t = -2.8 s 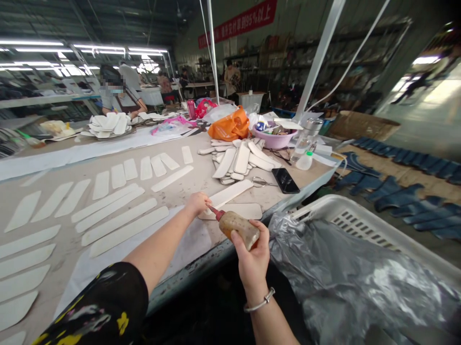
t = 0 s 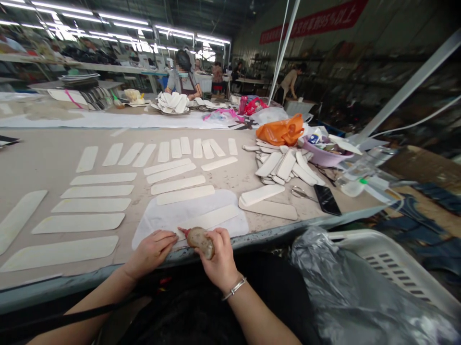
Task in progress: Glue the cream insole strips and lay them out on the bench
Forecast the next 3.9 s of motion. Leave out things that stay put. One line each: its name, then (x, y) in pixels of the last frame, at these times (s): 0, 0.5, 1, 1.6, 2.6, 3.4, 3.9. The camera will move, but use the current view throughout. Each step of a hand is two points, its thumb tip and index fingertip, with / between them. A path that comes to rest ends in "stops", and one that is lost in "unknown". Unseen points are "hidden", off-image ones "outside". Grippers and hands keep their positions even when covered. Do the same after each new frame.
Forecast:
glue bottle with red nozzle: (200, 241) (236, 228) (240, 226) (202, 246) (248, 229) (246, 229) (250, 223)
right hand: (201, 250)/(205, 235) (238, 234)/(243, 224) (240, 232)/(247, 223) (204, 254)/(207, 239) (250, 237)/(254, 226) (248, 235)/(252, 224) (250, 226)/(258, 219)

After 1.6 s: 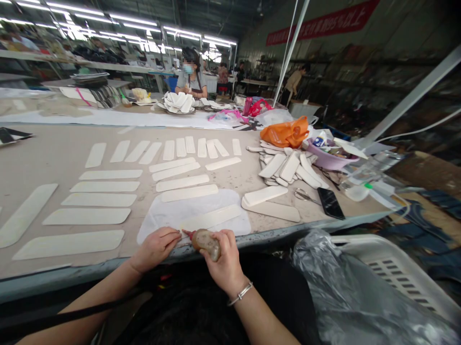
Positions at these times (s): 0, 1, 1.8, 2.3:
glue bottle with red nozzle: (205, 243) (251, 229) (248, 228) (253, 222)
right hand: (207, 251)/(210, 236) (253, 237)/(257, 226) (250, 235)/(254, 224) (253, 226)/(261, 219)

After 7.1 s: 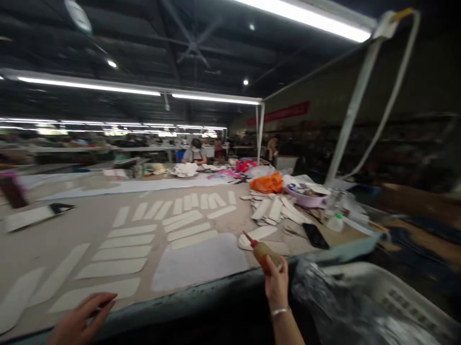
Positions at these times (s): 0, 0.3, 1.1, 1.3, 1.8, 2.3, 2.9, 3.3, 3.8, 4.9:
glue bottle with red nozzle: (265, 255) (283, 254) (282, 257) (280, 257) (233, 264) (207, 273) (209, 271) (202, 274) (227, 260) (203, 278)
cream insole strip: (259, 234) (259, 234) (263, 231) (256, 229) (207, 258) stops
left hand: (113, 304)/(115, 296) (220, 251)/(219, 250) (249, 236)/(247, 240) (236, 236)/(235, 239) (182, 278)/(183, 277) (179, 284)/(184, 279) (180, 284)/(183, 283) stops
right hand: (270, 252)/(273, 250) (289, 258)/(295, 259) (288, 257)/(294, 259) (286, 258)/(293, 259) (233, 269)/(242, 260) (209, 281)/(213, 267) (213, 280)/(213, 266) (205, 285)/(207, 268) (231, 267)/(232, 256) (205, 288)/(207, 271)

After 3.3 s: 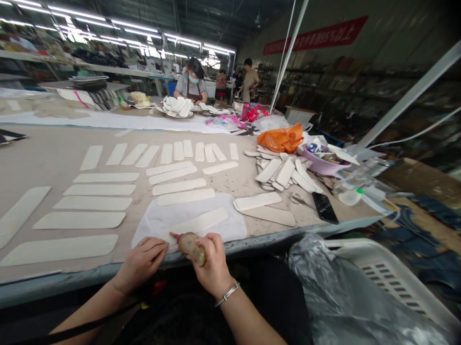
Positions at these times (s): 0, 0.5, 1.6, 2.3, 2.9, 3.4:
glue bottle with red nozzle: (191, 246) (224, 230) (192, 252) (231, 239) (201, 250) (243, 227)
right hand: (194, 257)/(197, 241) (227, 238)/(230, 226) (194, 261)/(197, 245) (234, 247)/(237, 235) (206, 259)/(206, 244) (242, 232)/(249, 224)

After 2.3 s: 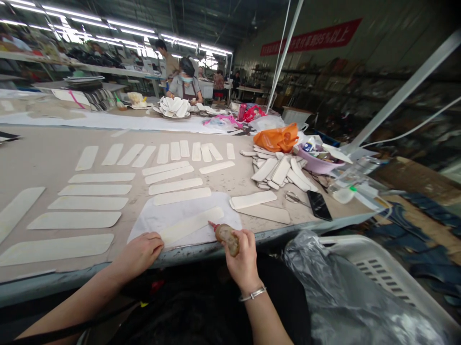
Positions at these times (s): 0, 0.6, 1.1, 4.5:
glue bottle with red nozzle: (226, 237) (196, 248) (238, 224) (244, 235)
cream insole strip: (192, 225) (194, 224) (195, 225) outside
left hand: (163, 245)/(163, 250) (163, 244)/(163, 251) (165, 245)/(163, 249) outside
right hand: (229, 244)/(232, 232) (202, 256)/(201, 241) (237, 230)/(244, 221) (239, 239)/(254, 225)

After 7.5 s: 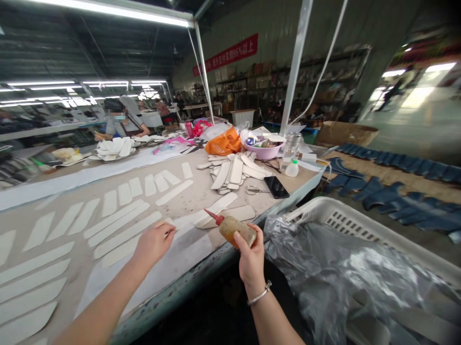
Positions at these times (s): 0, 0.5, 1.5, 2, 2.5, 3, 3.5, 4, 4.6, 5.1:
glue bottle with red nozzle: (236, 231) (188, 267) (135, 305) (165, 268) (179, 252) (138, 301) (162, 288) (189, 250) (172, 266) (187, 253)
cream insole strip: (193, 219) (138, 281) (143, 270) (146, 272) (145, 273) (146, 269) (147, 271) (146, 272) (147, 271) (144, 267)
left hand: (174, 231)/(174, 232) (117, 314)/(124, 314) (108, 328)/(116, 318) (110, 329)/(117, 319) (111, 327)/(117, 318) (110, 326)/(118, 319) (111, 325)/(117, 319) (113, 325)/(117, 319) (113, 323)/(118, 318) (114, 318)/(120, 320)
right hand: (238, 234)/(249, 227) (187, 274)/(201, 253) (141, 314)/(138, 295) (172, 276)/(169, 261) (182, 257)/(185, 245) (143, 311)/(142, 291) (168, 295)/(165, 279) (194, 255)/(194, 243) (179, 273)/(174, 259) (189, 257)/(192, 246)

